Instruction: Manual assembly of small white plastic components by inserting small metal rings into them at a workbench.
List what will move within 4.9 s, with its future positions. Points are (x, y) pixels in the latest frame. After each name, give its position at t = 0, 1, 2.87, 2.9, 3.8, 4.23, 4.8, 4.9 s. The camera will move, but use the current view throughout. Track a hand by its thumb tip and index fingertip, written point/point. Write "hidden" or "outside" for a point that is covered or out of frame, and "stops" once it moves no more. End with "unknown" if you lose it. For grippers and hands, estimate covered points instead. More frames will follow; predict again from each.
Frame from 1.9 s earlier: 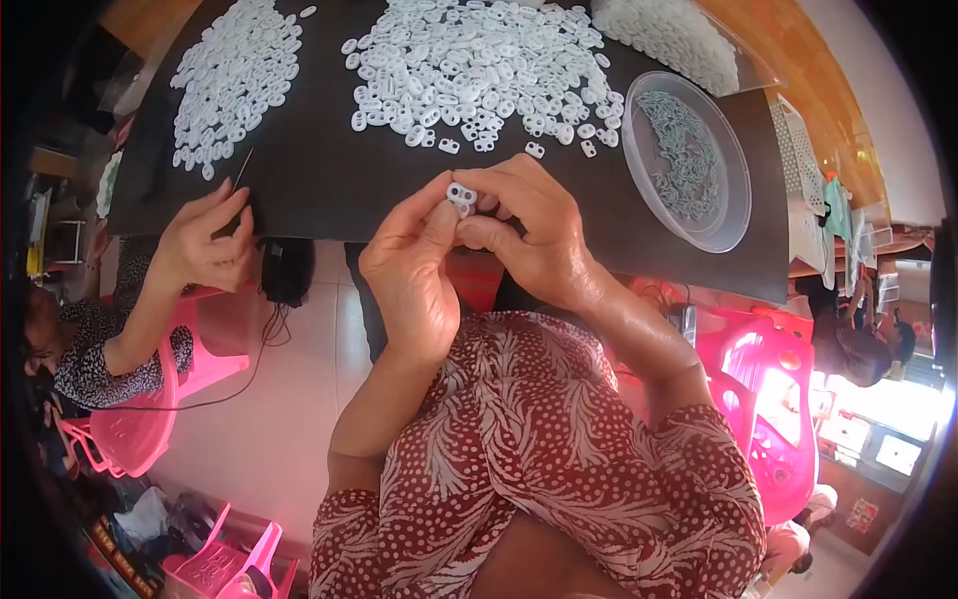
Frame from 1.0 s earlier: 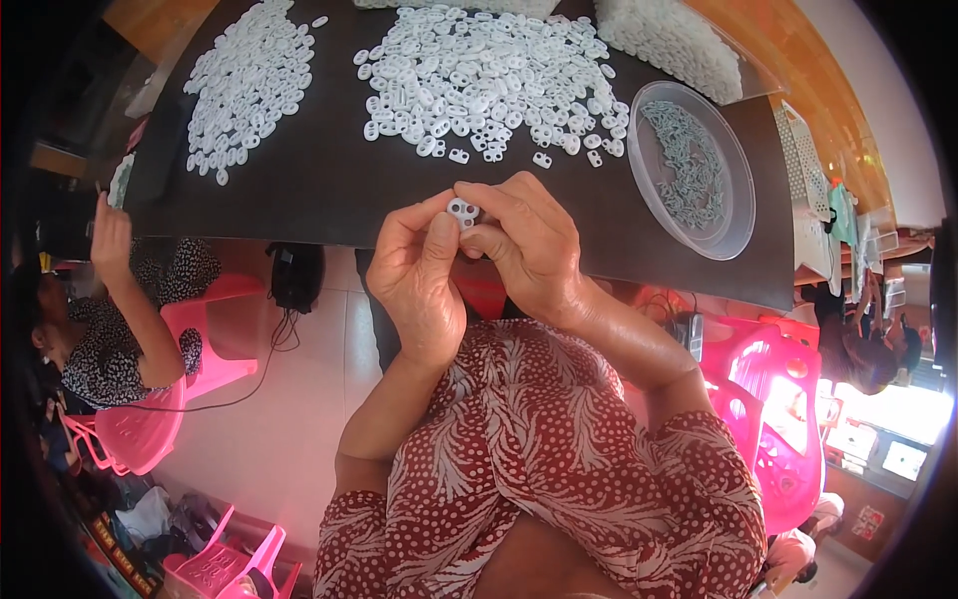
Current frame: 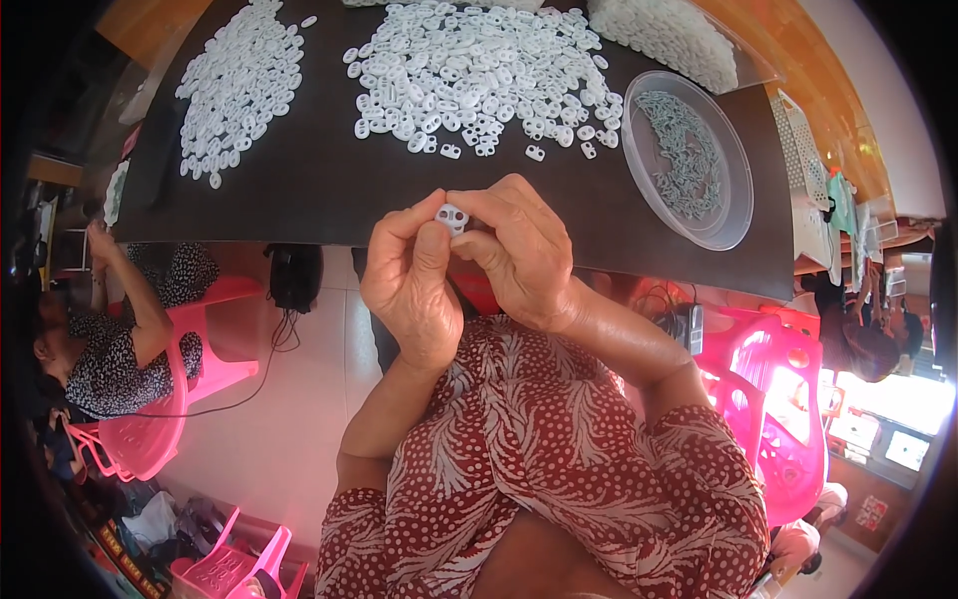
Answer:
white plastic cord lock insert: hidden hidden hidden hidden (469, 184) (481, 200) (482, 206) (485, 207)
left hand: (429, 228)/(433, 202) (435, 234)/(441, 208) (438, 162)/(453, 144) (440, 163)/(456, 147) (462, 172)/(471, 180) (474, 193)/(478, 194) (484, 205)/(481, 193) (488, 204)/(487, 198)
right hand: (457, 234)/(462, 194) (452, 239)/(467, 202) outside outside (612, 144)/(611, 133) (666, 152)/(666, 146) (673, 150)/(675, 142) (660, 159)/(663, 153)

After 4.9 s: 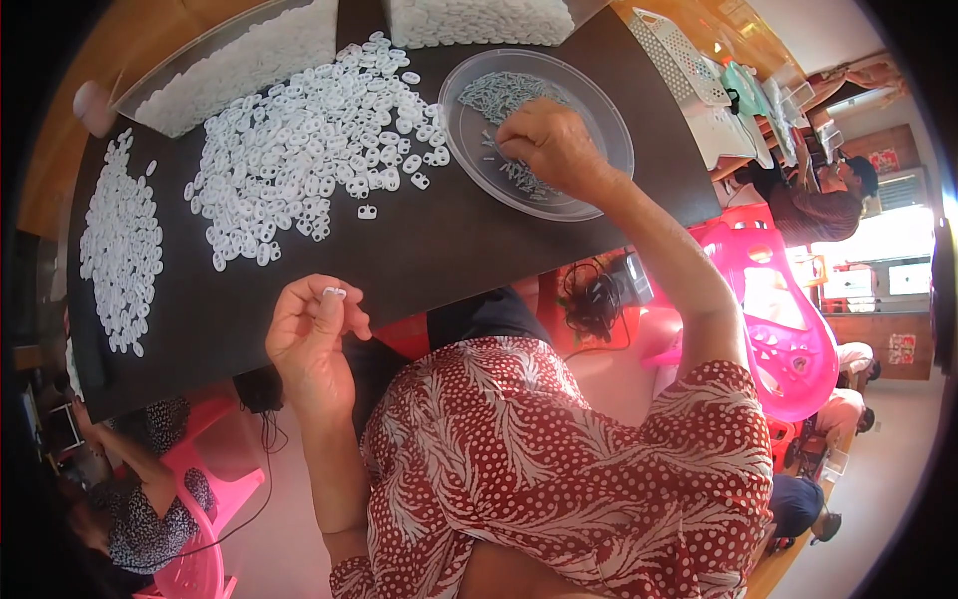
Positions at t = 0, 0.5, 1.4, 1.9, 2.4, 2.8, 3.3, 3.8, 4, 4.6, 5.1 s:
white plastic cord lock insert: (334, 294) (348, 290) (342, 300) (344, 302) (331, 309) (340, 304) (330, 301) (324, 307) (289, 312) (278, 318) (280, 307)
small metal spring: hidden hidden (357, 295) (350, 301) (343, 306) (340, 303) (336, 300) (307, 302) (296, 302) (286, 308) (288, 299)
left hand: (333, 291)/(334, 283) (343, 292)/(341, 275) (345, 304)/(341, 284) (348, 307)/(341, 290) (332, 313)/(323, 292) (344, 313)/(334, 296) (331, 307)/(320, 287) (328, 312)/(320, 296) (289, 314)/(280, 297) (279, 322)/(270, 305) (282, 313)/(266, 288)
right hand: (508, 146)/(508, 139) (493, 150)/(498, 148) (369, 294)/(363, 283) (358, 298)/(355, 288) (350, 304)/(346, 293) (353, 301)/(352, 289) (342, 299)/(340, 290) (335, 297)/(339, 298) (307, 266)/(302, 259) (290, 257)/(281, 253) (304, 255)/(299, 245)

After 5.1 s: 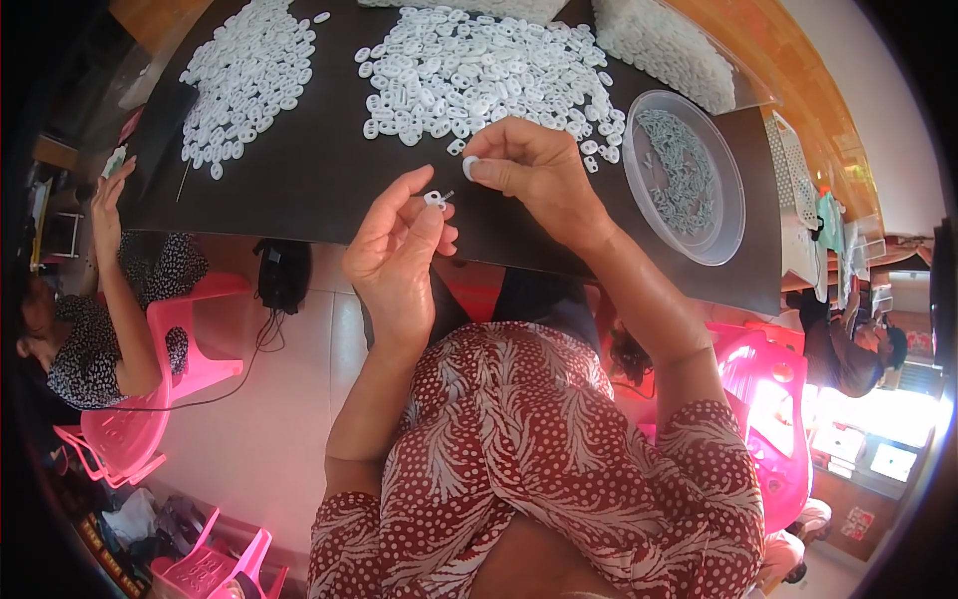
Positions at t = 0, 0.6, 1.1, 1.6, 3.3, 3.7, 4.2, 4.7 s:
white plastic cord lock insert: (434, 199) (452, 205) (452, 204) (453, 206) (477, 222) (475, 225) (477, 229) (469, 234)
white oval cord lock shell: (470, 168) (472, 184) (467, 190) (462, 199) (476, 209) (476, 210) (475, 218) (467, 221)
left hand: (435, 205)/(427, 174) (455, 211)/(450, 185) (455, 213)/(452, 190) (459, 213)/(450, 185) (459, 213)/(461, 194) (463, 219)/(463, 188) (462, 230)/(460, 204) (445, 234)/(452, 209)
right hand: (476, 167)/(473, 157) (480, 177)/(466, 171) (480, 186)/(470, 177) (477, 196)/(469, 182) (482, 236)/(484, 195) (480, 237)/(482, 193) (476, 239)/(484, 195) (466, 246)/(478, 196)

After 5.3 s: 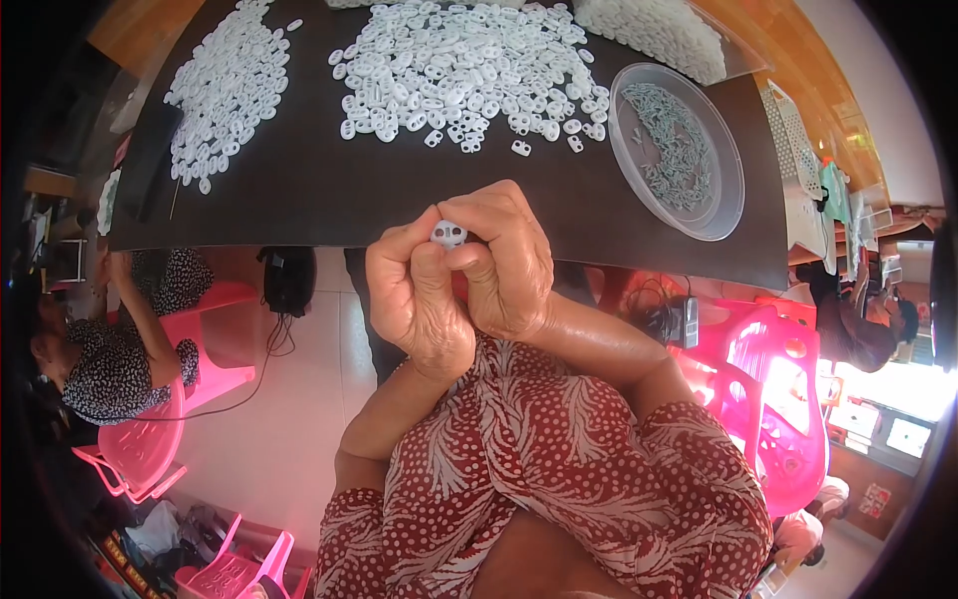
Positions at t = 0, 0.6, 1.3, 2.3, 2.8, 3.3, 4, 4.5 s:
white plastic cord lock insert: hidden hidden hidden (445, 180) (451, 181) (479, 189) stops
left hand: (427, 253)/(434, 223) (435, 240)/(437, 212) (426, 141)/(421, 143) (448, 187)/(441, 172) (457, 187)/(448, 175) (486, 190)/(477, 184) (478, 194)/(477, 184) (476, 194)/(474, 187)
right hand: (438, 242)/(454, 206) (442, 232)/(453, 206) outside (633, 142)/(638, 142) (651, 135)/(653, 133) (635, 156)/(637, 151) (502, 201)/(506, 191) (498, 204)/(500, 193)

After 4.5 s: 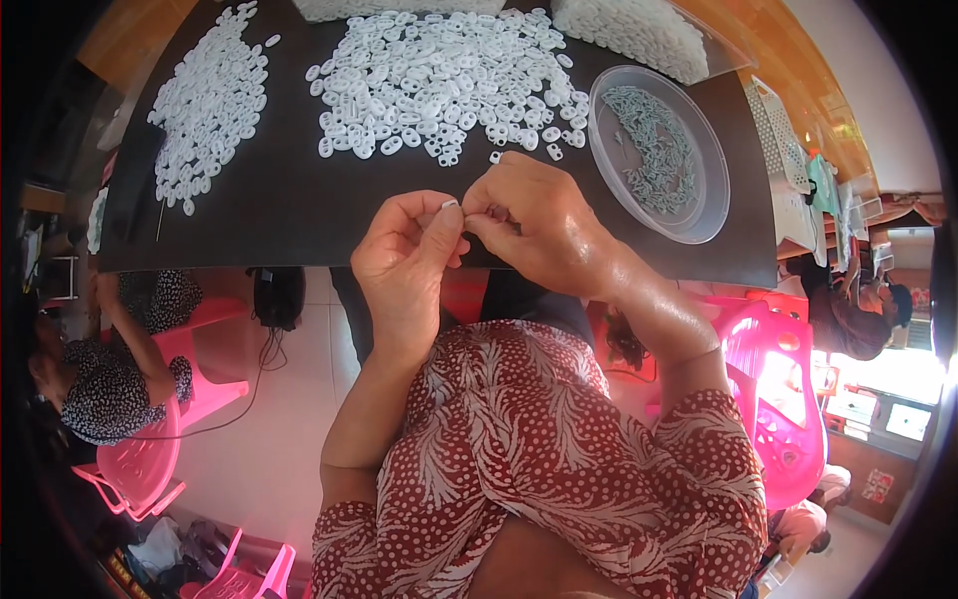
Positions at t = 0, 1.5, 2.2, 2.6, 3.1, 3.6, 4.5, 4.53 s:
white plastic cord lock insert: (449, 207) (441, 217) (445, 223) (442, 223) (436, 220) (431, 224) (427, 218) (426, 218)
left hand: (453, 209)/(451, 202) (439, 221)/(439, 207) (441, 230)/(443, 217) (439, 229)/(441, 217) (435, 226)/(436, 211) (429, 228)/(430, 210) (427, 221)/(425, 200) (427, 222)/(425, 200)
right hand: (476, 218)/(477, 207) (476, 220)/(473, 214) (467, 225)/(468, 221) (459, 224)/(460, 226) (458, 222)/(460, 221) (499, 196)/(499, 184) (504, 136)/(506, 128) (503, 135)/(504, 126)

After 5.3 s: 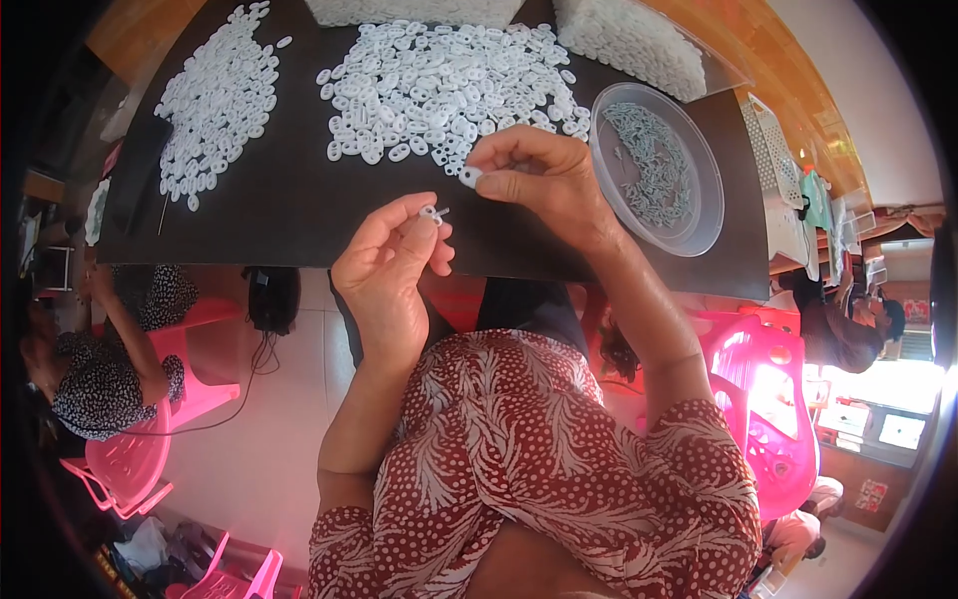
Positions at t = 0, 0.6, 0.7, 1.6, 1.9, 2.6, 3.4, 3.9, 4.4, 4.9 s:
white plastic cord lock insert: (430, 214) (406, 196) (412, 198) (426, 219) (426, 219) (430, 224) (440, 225) (444, 230) (443, 238) (443, 250)
small metal spring: (443, 211) (416, 190) (422, 192) (437, 211) (436, 213) hidden hidden hidden hidden hidden
white oval cord lock shell: (470, 177) (446, 212) (451, 212) (449, 200) (446, 202) (439, 214) (438, 212) (444, 217) (442, 225) (441, 241)
left hand: (427, 218)/(428, 197) (403, 201)/(409, 184) (404, 204)/(411, 187) (424, 220)/(424, 205) (426, 223)/(423, 207) (435, 225)/(432, 204) (426, 219)/(425, 195) (429, 227)/(429, 198) (424, 239)/(423, 208) (424, 255)/(419, 229)
right hand: (482, 183)/(476, 162) (457, 216)/(443, 209) (457, 214)/(443, 207) (462, 200)/(452, 184) (458, 200)/(451, 189) (458, 214)/(446, 199) (452, 242)/(443, 205) (458, 242)/(450, 205) (452, 249)/(449, 212) (445, 261)/(450, 225)

